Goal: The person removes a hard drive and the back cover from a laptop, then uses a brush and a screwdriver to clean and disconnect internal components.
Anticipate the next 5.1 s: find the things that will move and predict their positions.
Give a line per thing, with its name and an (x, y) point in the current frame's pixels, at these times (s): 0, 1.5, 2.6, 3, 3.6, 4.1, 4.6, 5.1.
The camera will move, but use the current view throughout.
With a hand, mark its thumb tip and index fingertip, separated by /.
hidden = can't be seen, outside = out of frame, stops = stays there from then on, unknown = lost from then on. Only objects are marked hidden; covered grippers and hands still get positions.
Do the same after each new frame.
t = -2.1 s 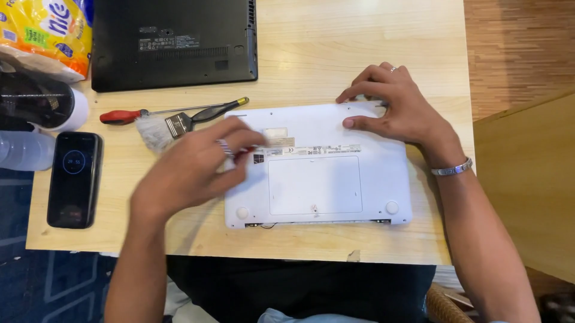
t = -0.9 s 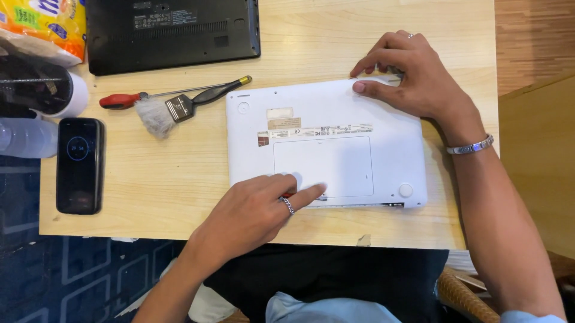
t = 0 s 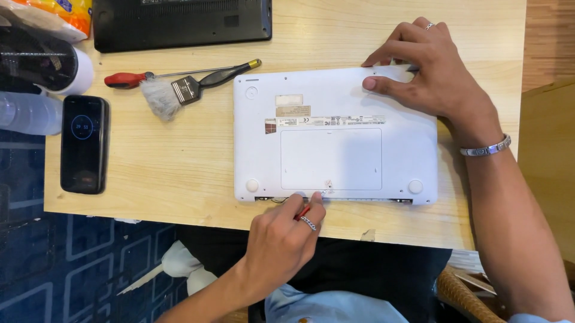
small white laptop access panel: (332, 159) (332, 159) (332, 159) (332, 159) (332, 159) (320, 157) (326, 154) (344, 125)
small red screwdriver: (304, 212) (311, 210) (309, 200) (308, 197) hidden hidden hidden hidden
left hand: (316, 207)/(319, 198) (315, 204)/(324, 191) (308, 191)/(306, 180) (313, 203)/(310, 193) (309, 209)/(315, 180) (315, 196)/(316, 179) (302, 186)/(316, 168) (319, 122)/(320, 109)
right hand: (363, 84)/(368, 68) (365, 95)/(371, 67) (360, 92)/(366, 67) (359, 92)/(366, 67) (361, 97)/(364, 70) (360, 93)/(368, 70) (365, 98)/(370, 71) (364, 96)/(370, 73)

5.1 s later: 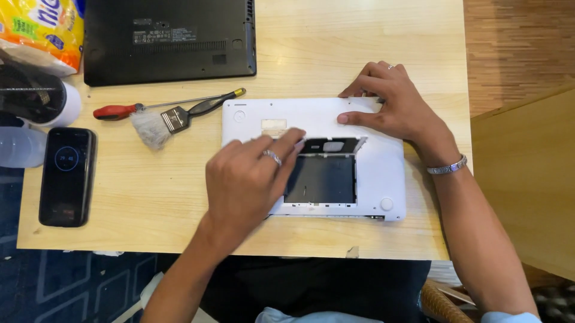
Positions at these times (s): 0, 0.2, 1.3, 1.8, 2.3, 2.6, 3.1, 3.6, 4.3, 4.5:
small white laptop access panel: (322, 145) (306, 142) (324, 123) (337, 115) (309, 62) (237, 30) (217, 20) stops
small red screwdriver: hidden hidden (278, 102) (269, 108) (267, 116) (269, 109) (261, 107) (263, 109) stops
left hand: (300, 143)/(301, 132) (295, 119)/(295, 110) (293, 101)/(291, 96) (288, 104)/(284, 105) (282, 116)/(276, 128) (287, 108)/(275, 124) (278, 101)/(271, 118) (279, 104)/(274, 120) stops
right hand: (339, 121)/(342, 102) (341, 119)/(344, 99) (354, 109)/(344, 98) (373, 106)/(369, 97) (345, 59)/(347, 54) (261, 45)/(271, 39) (239, 43)/(261, 60) (234, 67)/(229, 45) (231, 66)/(224, 36) (276, 49)/(271, 31)

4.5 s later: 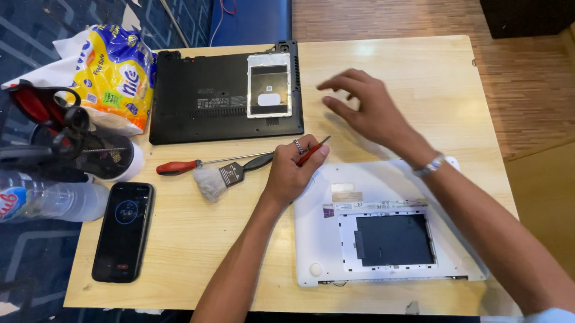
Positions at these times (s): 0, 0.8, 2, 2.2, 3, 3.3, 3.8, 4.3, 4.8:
small red screwdriver: (310, 153) (332, 154) (348, 166) (347, 164) (345, 157) (344, 156) (337, 153) (334, 155) (330, 160)
left hand: (327, 147)/(322, 162) (345, 154)/(331, 165) (354, 167)/(353, 160) (350, 164)/(353, 156) (349, 161)/(350, 155) (349, 160)/(348, 154) (342, 154)/(337, 153) stops
right hand: (323, 104)/(320, 90) (430, 177)/(426, 156) (398, 186)/(392, 159) (396, 161)/(395, 154) (398, 155)/(399, 154) (402, 151)/(406, 151) (402, 146)/(412, 153) (406, 150)/(415, 154) (408, 147)/(419, 155)

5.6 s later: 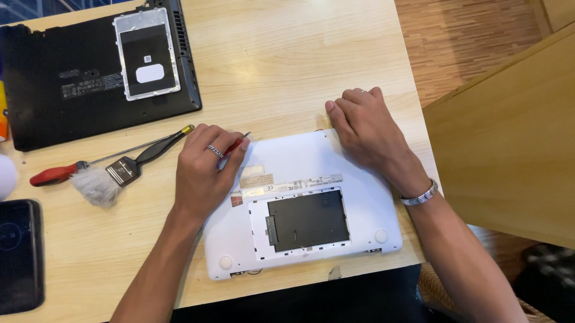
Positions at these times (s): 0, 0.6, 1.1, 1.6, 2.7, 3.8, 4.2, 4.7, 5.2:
white laptop back cover: (299, 201) (294, 204) (290, 205) (291, 204) (298, 207) (301, 214) stops
small red screwdriver: (234, 145) (236, 143) (238, 152) (245, 145) (257, 150) (261, 146) (258, 143) (255, 138) (256, 136)
left hand: (246, 140)/(243, 137) (246, 141)/(244, 137) (255, 155)/(261, 145) (254, 148)/(262, 133) (261, 155)/(269, 141) (263, 151)/(256, 148) (260, 149)/(254, 145) (255, 143)/(250, 144) (258, 142)/(251, 138)
right hand: (328, 103)/(341, 131) (320, 109)/(342, 138) (311, 115)/(340, 141) (313, 110)/(337, 135) (305, 121)/(330, 136) (306, 124)/(330, 139) (305, 125)/(329, 141) (301, 127)/(327, 141) (304, 122)/(331, 138)

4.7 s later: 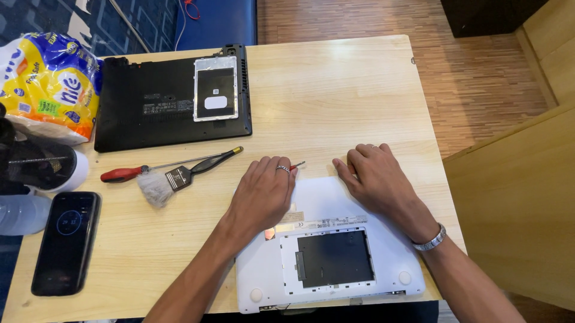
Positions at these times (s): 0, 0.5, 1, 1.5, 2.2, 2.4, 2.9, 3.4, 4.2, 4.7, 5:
white laptop back cover: (328, 240) (328, 236) (318, 230) (312, 218) (313, 220) (311, 219) (308, 220) (308, 222) (304, 226) (314, 232) (312, 232)
small red screwdriver: (293, 168) (295, 166) (287, 160) (276, 154) (270, 153) (265, 151) (256, 148) (262, 151) (255, 149) (218, 239) (215, 290)
left hand: (294, 171)/(287, 172) (297, 170)/(289, 168) (287, 163)/(280, 161) (278, 157)/(273, 157) (271, 158)/(268, 156) (268, 155)/(262, 157) (260, 149)/(255, 155) (265, 153)/(257, 156) (257, 150)/(251, 154) (229, 243)/(226, 232) (243, 315)/(222, 267)
right hand: (333, 162)/(354, 177) (336, 159)/(358, 175) (337, 154)/(347, 160) (337, 167)/(337, 158) (340, 165)/(343, 159) (344, 163)/(344, 157) (346, 157)/(346, 156) (343, 162)/(343, 159) (342, 162)/(347, 160) (347, 166)/(353, 170) (345, 164)/(354, 171)

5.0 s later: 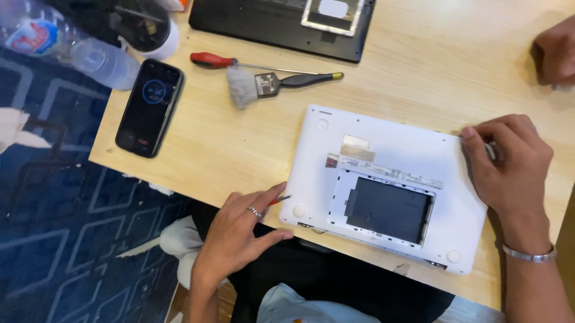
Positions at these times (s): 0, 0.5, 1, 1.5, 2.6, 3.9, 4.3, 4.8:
white laptop back cover: (383, 186) (385, 179) (391, 176) (388, 172) (418, 114) (494, 41) (473, 31) (480, 25)
small red screwdriver: (272, 202) (270, 207) (268, 208) (253, 201) (206, 164) (318, 94) (318, 90) (323, 92)
left hand: (293, 236)/(285, 184) (289, 220)/(283, 187) (290, 222)/(283, 187) (275, 215)/(255, 205) (242, 133)/(226, 121) (341, 77)/(331, 100) (342, 77)/(332, 99) (348, 78)/(335, 100)
right hand: (466, 126)/(473, 138) (476, 114)/(471, 130) (495, 112)/(485, 129) (516, 103)/(494, 117) outside/(535, 121) outside (566, 51)/(559, 74) outside

